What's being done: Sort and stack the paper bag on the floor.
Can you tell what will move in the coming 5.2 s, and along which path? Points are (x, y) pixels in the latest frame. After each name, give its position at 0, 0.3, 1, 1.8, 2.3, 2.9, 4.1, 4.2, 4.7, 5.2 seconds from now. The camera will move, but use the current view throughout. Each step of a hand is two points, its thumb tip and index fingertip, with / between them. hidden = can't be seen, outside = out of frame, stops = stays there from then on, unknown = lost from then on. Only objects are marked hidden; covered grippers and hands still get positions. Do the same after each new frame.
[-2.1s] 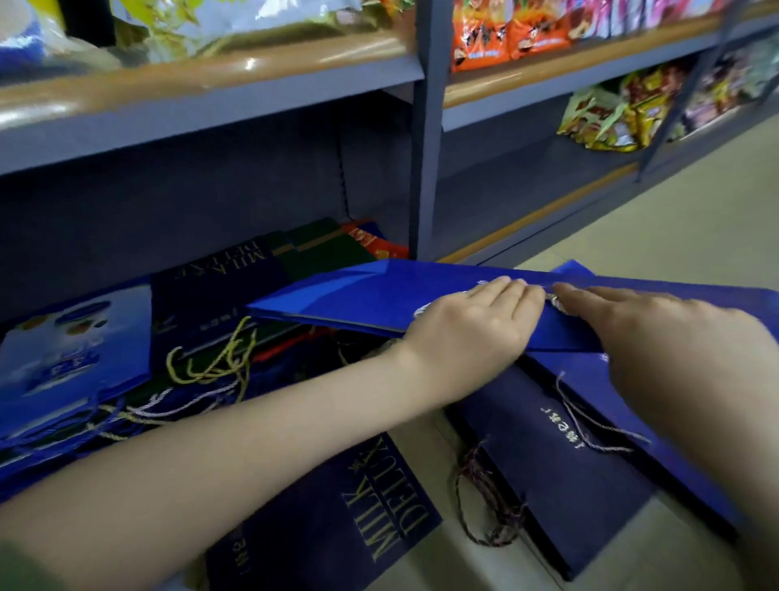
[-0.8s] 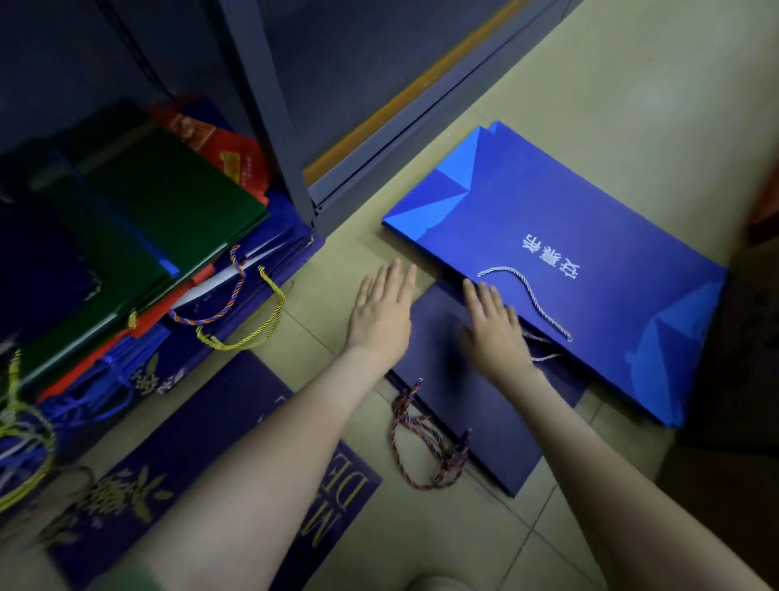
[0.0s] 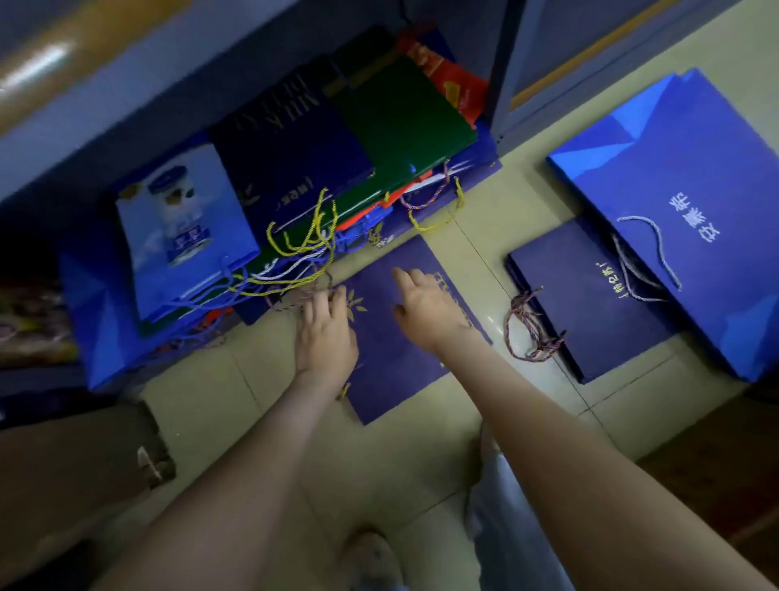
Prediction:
light blue almond drink paper bag: (183, 229) (183, 229) (182, 265) (236, 486) stops
green paper bag with gold stripe: (359, 152) (359, 152) (359, 152) (359, 152) (359, 152) (213, 218) (157, 304) (169, 296) (197, 271) (197, 268)
navy Milk Deluxe paper bag: (292, 152) (292, 152) (292, 152) (292, 152) (292, 152) (292, 152) (167, 369) (120, 459) stops
left hand: (341, 334)/(335, 292) (265, 361)/(234, 312) (217, 322)/(213, 306) (265, 512)/(260, 476) (227, 395)/(199, 366) (212, 321)/(213, 299) (117, 408)/(126, 375) (110, 410)/(117, 381) (132, 393)/(68, 360) (155, 397)/(155, 367)
right hand: (395, 301)/(395, 263) (334, 335)/(325, 285) (259, 297)/(215, 255) (304, 472)/(285, 463) (286, 362)/(251, 334) (297, 291)/(275, 244) (274, 347)/(205, 291) (233, 370)/(169, 333) (237, 319)/(200, 300) (309, 306)/(253, 288)

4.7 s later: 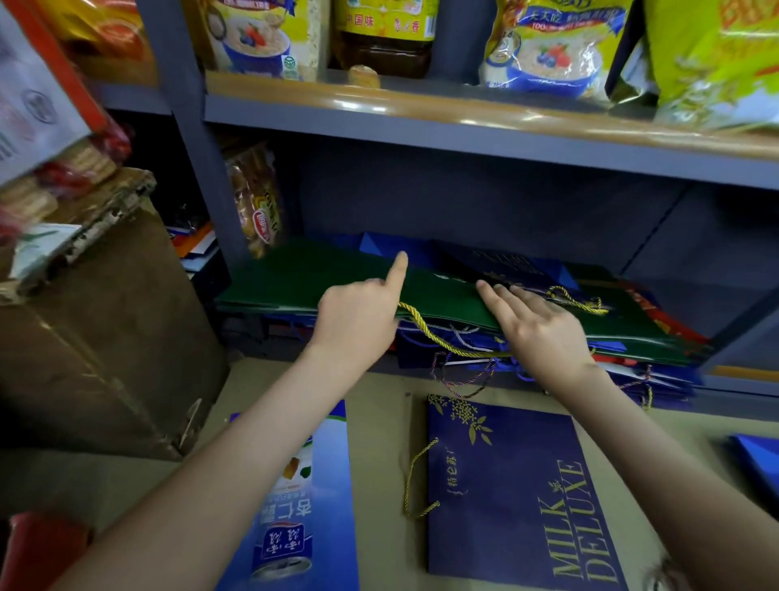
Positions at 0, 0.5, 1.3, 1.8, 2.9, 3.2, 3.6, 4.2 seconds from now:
green paper bag with gold stripe: (408, 299) (401, 300) (400, 335) (403, 330) (546, 334) (664, 421) outside outside
navy Milk Deluxe paper bag: (505, 268) (505, 268) (505, 268) (562, 293) (585, 300) stops
left hand: (389, 305)/(397, 247) (375, 329)/(384, 314) (383, 379)/(395, 367) (378, 354)/(395, 340) (530, 374)/(544, 359) (678, 434)/(679, 434) outside outside
right hand: (523, 311)/(490, 286) (525, 367)/(491, 321) (484, 371)/(477, 341) (506, 335)/(533, 326) (672, 447)/(658, 402) (741, 505)/(722, 426) outside outside

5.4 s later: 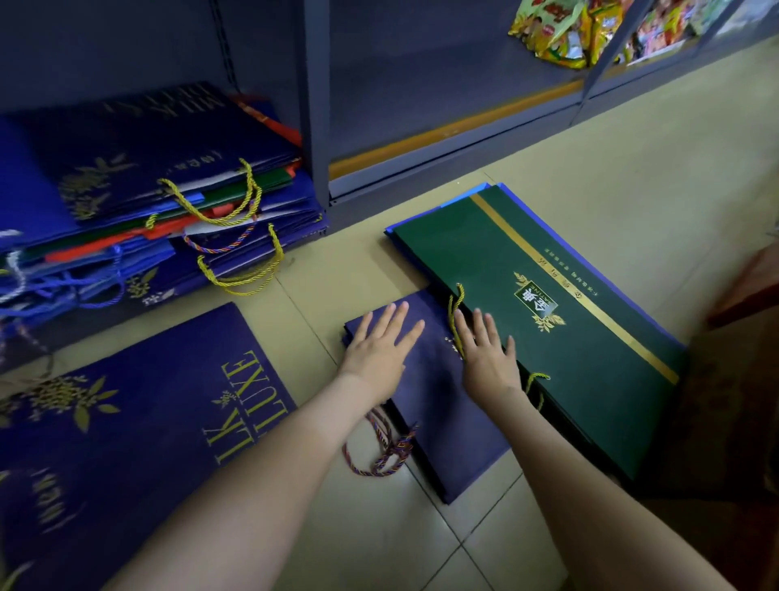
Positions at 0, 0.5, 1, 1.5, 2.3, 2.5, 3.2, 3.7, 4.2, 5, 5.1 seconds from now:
navy Milk Deluxe paper bag: (152, 146) (152, 146) (152, 146) (137, 147) (131, 304) (171, 472) (138, 482) (155, 428) (154, 434) (148, 453) (148, 453)
blue paper bag with white handles: (24, 195) (24, 195) (24, 195) (24, 195) (24, 195) (24, 195) (24, 195) (24, 195) (24, 195) outside outside
left hand: (402, 357)/(420, 312) outside outside outside outside outside outside/(112, 558) outside/(131, 535) (141, 589)/(137, 522) outside outside
right hand: (470, 361)/(463, 305) (164, 288)/(89, 204) (138, 260)/(84, 177) (158, 251)/(127, 223) (114, 402)/(95, 348) (24, 535)/(34, 452) (187, 582)/(153, 516) (230, 494)/(215, 450) (247, 509)/(245, 478) (44, 337)/outside (36, 338)/outside

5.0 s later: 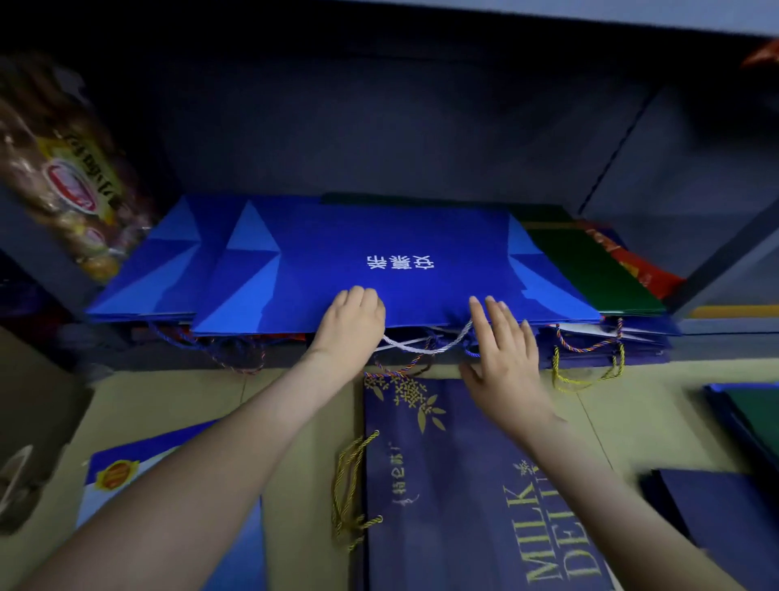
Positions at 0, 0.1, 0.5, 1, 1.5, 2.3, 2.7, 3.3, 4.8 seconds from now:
blue paper bag with white handles: (396, 266) (398, 278) (423, 314) (574, 427) (688, 410) outside outside stops
navy paper bags with striped handles: (718, 518) (718, 518) (718, 518) (718, 518) (718, 518) (718, 518) (718, 518) outside outside
left hand: (353, 335)/(361, 319) (366, 327)/(374, 313) (360, 377)/(384, 355) (492, 488)/(499, 459) (754, 532)/(760, 496) outside (753, 575)/outside outside/(683, 522) (772, 487)/(759, 508)
right hand: (470, 371)/(475, 305) (472, 371)/(477, 303) (523, 407)/(482, 341) (515, 575)/(557, 424) outside outside outside outside/(732, 584) outside

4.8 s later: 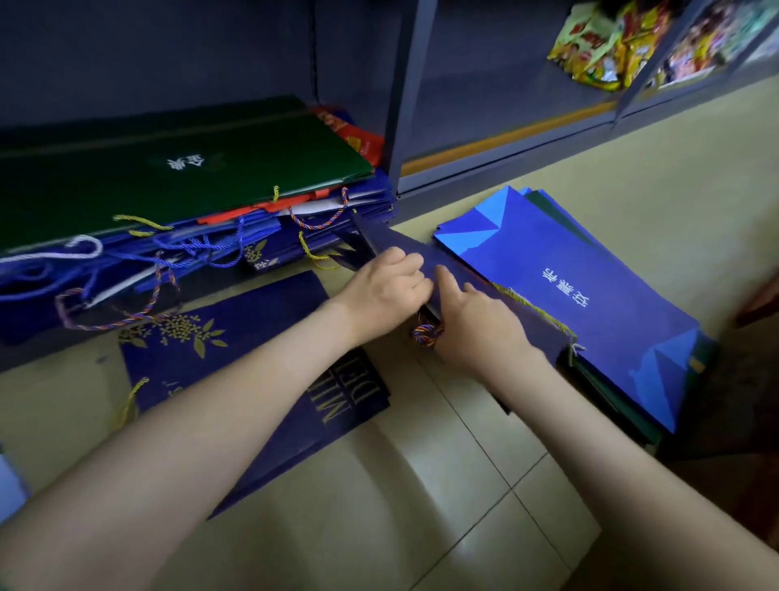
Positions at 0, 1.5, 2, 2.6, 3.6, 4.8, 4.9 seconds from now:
navy Milk Deluxe paper bag: (237, 372) (248, 367) (254, 369) (260, 389) stops
navy paper bags with striped handles: (463, 305) (451, 436) (496, 477) (481, 472) stops
green paper bag with gold stripe: (170, 165) (170, 165) (170, 165) (170, 165) (194, 205) (243, 273) (254, 282)
left hand: (408, 272)/(408, 289) (289, 469)/(285, 386) (295, 457)/(289, 395) (109, 263)/(74, 194) outside outside/(33, 335) (16, 412)/(65, 349)
right hand: (433, 326)/(441, 265) (320, 421)/(326, 376) (359, 462)/(370, 421) (225, 281)/(208, 228) (168, 244)/(118, 219) (251, 337)/(181, 298) (248, 368)/(185, 323)

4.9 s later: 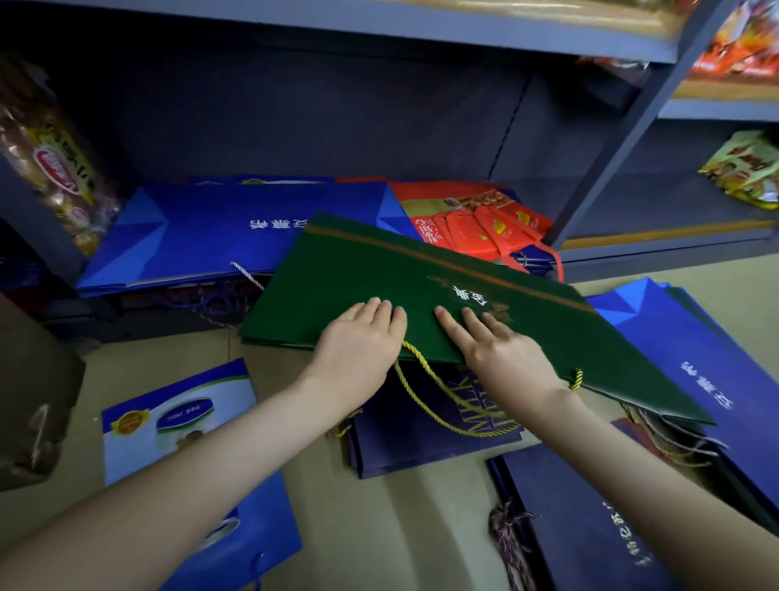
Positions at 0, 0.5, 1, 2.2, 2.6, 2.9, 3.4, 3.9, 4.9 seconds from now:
green paper bag with gold stripe: (450, 305) (510, 310) (653, 311) (714, 389) stops
blue paper bag with white handles: (243, 229) (243, 229) (243, 229) (243, 229) (243, 229) (243, 229) (334, 217) (406, 239) outside
left hand: (382, 340)/(396, 313) (530, 327)/(540, 318) (658, 317)/(661, 316) (627, 407)/(662, 386) (516, 342)/(544, 312) (385, 269)/(392, 224) (345, 274)/(342, 271) (312, 262)/(321, 261) (608, 299)/(646, 272)
right hand: (487, 358)/(453, 317) (608, 409)/(594, 353) (771, 394)/(737, 349) (698, 443)/(677, 399) (597, 366)/(587, 328) (482, 293)/(477, 251) (372, 282)/(370, 237) (443, 279)/(424, 229) (718, 348)/(723, 289)

